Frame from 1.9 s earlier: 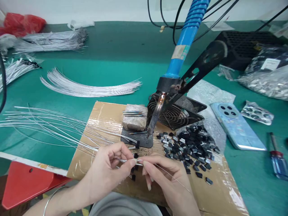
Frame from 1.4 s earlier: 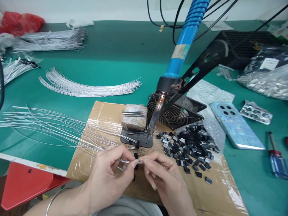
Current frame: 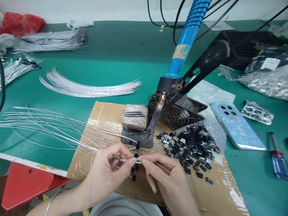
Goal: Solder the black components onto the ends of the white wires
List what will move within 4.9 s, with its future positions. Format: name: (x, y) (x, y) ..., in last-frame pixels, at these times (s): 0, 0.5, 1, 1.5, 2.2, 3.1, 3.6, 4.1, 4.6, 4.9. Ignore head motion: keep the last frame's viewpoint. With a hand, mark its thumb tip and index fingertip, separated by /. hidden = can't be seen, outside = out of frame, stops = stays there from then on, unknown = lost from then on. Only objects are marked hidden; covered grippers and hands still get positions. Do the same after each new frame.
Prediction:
thin silver solder wire: (171, 173) (171, 174) (171, 173) (174, 180) (173, 176) (171, 173) (172, 176) (171, 177) (167, 178) (167, 178)
left hand: (134, 159)/(132, 164) (134, 160)/(133, 167) (134, 160)/(133, 166) (135, 161)/(130, 167) (133, 157)/(129, 162) (133, 160)/(133, 167) (135, 158)/(133, 165) (136, 157)/(133, 165) (133, 153)/(131, 160) (132, 154)/(131, 161)
right hand: (143, 159)/(138, 162) (144, 162)/(139, 167) (148, 157)/(143, 162) (142, 160)/(137, 161) (153, 156)/(141, 155) (143, 159)/(142, 167) (145, 157)/(141, 164) (145, 157)/(141, 163) (141, 159)/(136, 155) (142, 158)/(137, 158)

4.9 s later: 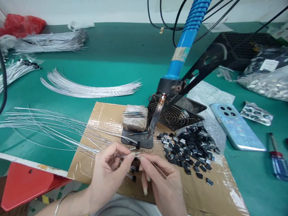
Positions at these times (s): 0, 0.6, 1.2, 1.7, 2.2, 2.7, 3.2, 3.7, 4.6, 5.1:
thin silver solder wire: (167, 178) (168, 178) (170, 177) (170, 174) (170, 175) (171, 174) (171, 174) (168, 178) (186, 171) (198, 176)
left hand: (133, 154)/(131, 162) (133, 156)/(131, 164) (132, 157)/(132, 165) (131, 158)/(132, 164) (132, 157)/(131, 164) (132, 159)/(132, 167) (132, 157)/(132, 167) (133, 154)/(133, 163) (135, 151)/(135, 155) (135, 150)/(135, 155)
right hand: (142, 159)/(138, 158) (143, 159)/(139, 159) (144, 159)/(140, 162) (145, 160)/(142, 166) (145, 160)/(140, 162) (145, 161)/(142, 168) (145, 160)/(141, 164) (149, 159)/(141, 159) (166, 151)/(168, 151) (170, 151)/(168, 151)

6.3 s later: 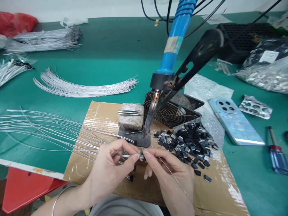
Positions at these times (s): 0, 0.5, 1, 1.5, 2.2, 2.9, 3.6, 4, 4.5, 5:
pair of white wires: (77, 142) (79, 139) (80, 133) (82, 131) (82, 131) (81, 131) stops
thin silver solder wire: (175, 178) (169, 169) (171, 174) (171, 167) (173, 168) (173, 168) (172, 168) (172, 167) stops
small black component: (144, 156) (145, 150) (144, 143) (144, 139) stops
left hand: (139, 155)/(138, 159) (139, 148)/(137, 152) (139, 141)/(138, 145) (140, 135)/(140, 139) (140, 136)/(140, 139) stops
right hand: (145, 153)/(143, 155) (171, 156)/(160, 156) (159, 152)/(160, 166) (157, 148)/(160, 161) (158, 147)/(161, 161) (157, 147)/(161, 160) (155, 145)/(160, 160) stops

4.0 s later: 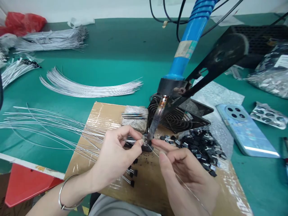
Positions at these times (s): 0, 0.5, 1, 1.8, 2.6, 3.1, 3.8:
right hand: (161, 152)/(164, 167) (159, 151)/(164, 167) (159, 151)/(163, 166) (158, 152)/(161, 166) (160, 154)/(162, 166) (156, 155)/(158, 164) (159, 159)/(159, 165)

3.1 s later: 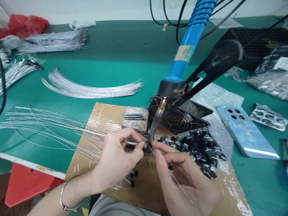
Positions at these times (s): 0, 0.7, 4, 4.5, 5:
pair of white wires: (83, 133) (83, 134) (92, 134) stops
thin silver solder wire: (173, 176) (172, 176) hidden hidden (189, 196)
small black component: (148, 146) (148, 147) (148, 170) stops
pair of white wires: hidden hidden hidden (91, 89) (77, 138)
left hand: (143, 144)/(144, 147) (143, 145)/(144, 148) (97, 98)/(100, 101) (93, 91)/(91, 93) (76, 138)/(71, 143)

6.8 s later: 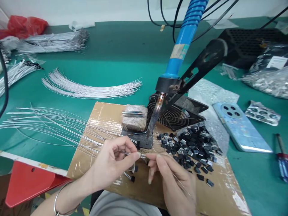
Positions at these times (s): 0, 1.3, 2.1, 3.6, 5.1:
thin silver solder wire: (173, 176) (170, 170) (171, 174) (169, 172) (189, 173)
pair of white wires: (83, 137) (83, 138) (82, 143) (83, 143) (85, 140)
right hand: (159, 158)/(148, 157) (149, 159)/(145, 160) (150, 156)/(145, 153) (161, 155)/(148, 155) (159, 150)/(158, 150)

